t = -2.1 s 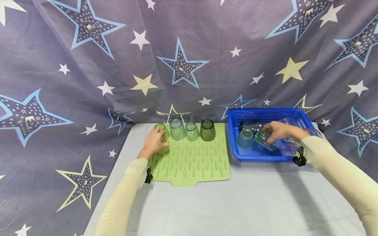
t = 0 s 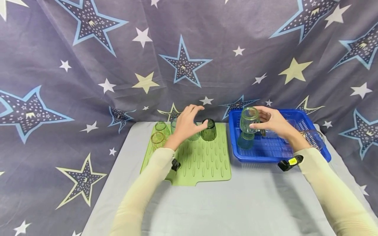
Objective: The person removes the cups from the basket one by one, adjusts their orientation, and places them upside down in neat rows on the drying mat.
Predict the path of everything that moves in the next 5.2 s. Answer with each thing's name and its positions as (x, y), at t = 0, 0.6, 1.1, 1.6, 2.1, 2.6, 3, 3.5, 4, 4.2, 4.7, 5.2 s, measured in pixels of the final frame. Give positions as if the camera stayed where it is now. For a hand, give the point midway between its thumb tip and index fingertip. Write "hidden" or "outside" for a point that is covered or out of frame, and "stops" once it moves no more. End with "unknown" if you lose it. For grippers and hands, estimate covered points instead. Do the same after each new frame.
tall pale green glass: (250, 121) (240, 120) (235, 120) (229, 122) (228, 123) (226, 122) (224, 120) (223, 118) (216, 119) (210, 120) (200, 123) (192, 128)
left hand: (201, 115) (217, 110) (225, 110) (230, 113) (231, 116) (228, 115) (225, 114) (225, 111) (216, 111) (210, 112) (200, 115) (193, 120)
right hand: (244, 118) (235, 118) (230, 117) (226, 118) (222, 121) (221, 120) (220, 119) (221, 116) (229, 110) (235, 108) (241, 112) (242, 122)

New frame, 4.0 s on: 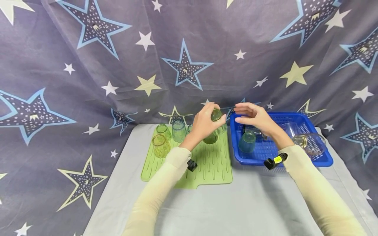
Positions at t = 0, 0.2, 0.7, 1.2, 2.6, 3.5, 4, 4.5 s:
tall pale green glass: (218, 121) (212, 122) (202, 126) (194, 131) (189, 141) (185, 146) stops
left hand: (217, 113) (211, 114) (202, 117) (195, 122) (188, 132) (184, 138) stops
right hand: (231, 113) (236, 111) (242, 115) (244, 125) (245, 140) stops

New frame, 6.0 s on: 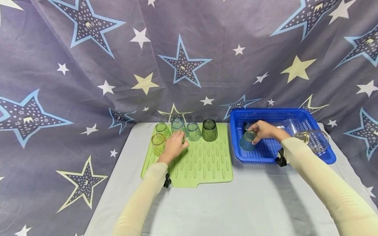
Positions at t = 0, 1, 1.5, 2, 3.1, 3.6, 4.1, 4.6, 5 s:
short pale green glass: (248, 140) (248, 140) (247, 140) (245, 137) (247, 128) (246, 127) (241, 126) (235, 126) (230, 127)
left hand: (180, 140) (179, 140) (179, 140) (179, 140) (183, 138) (187, 136) (197, 128) (215, 120) (225, 121)
right hand: (245, 138) (245, 138) (243, 137) (238, 132) (240, 123) (239, 122) (235, 120) (228, 121) (224, 121)

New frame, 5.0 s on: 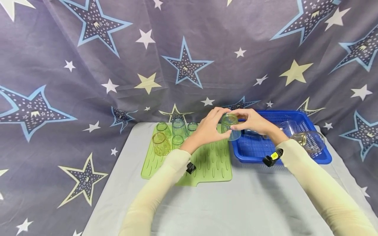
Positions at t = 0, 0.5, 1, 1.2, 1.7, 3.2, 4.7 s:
short pale green glass: (231, 127) (230, 128) (231, 128) (232, 129) (229, 129) (206, 135) (196, 142)
left hand: (226, 121) (231, 124) (231, 124) (232, 124) (230, 125) (207, 131) (197, 140)
right hand: (224, 121) (223, 122) (224, 122) (224, 123) (221, 124) (236, 118) (244, 125)

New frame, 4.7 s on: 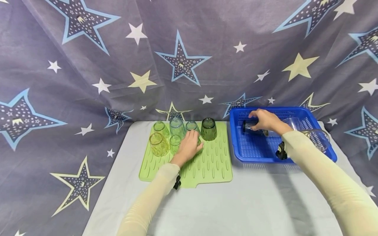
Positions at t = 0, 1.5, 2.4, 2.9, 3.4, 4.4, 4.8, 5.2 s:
dark smoky blue glass: (252, 127) (250, 126) (250, 127) (250, 128) (251, 128) (254, 122) (255, 120) (256, 118)
right hand: (245, 123) (245, 126) (246, 127) (246, 127) (247, 127) (251, 122) (251, 119) (254, 117)

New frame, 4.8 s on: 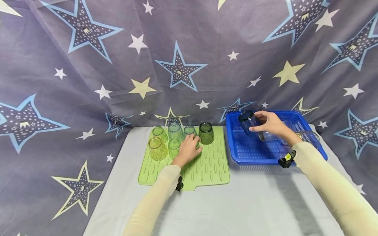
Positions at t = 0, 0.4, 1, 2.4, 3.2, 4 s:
dark smoky blue glass: (249, 123) (250, 121) (247, 120) (229, 127) (229, 127) (225, 128)
left hand: (196, 144) (197, 143) (208, 130) (230, 117) (231, 118) (225, 121)
right hand: (246, 122) (248, 120) (246, 119) (227, 127) (224, 128) (220, 130)

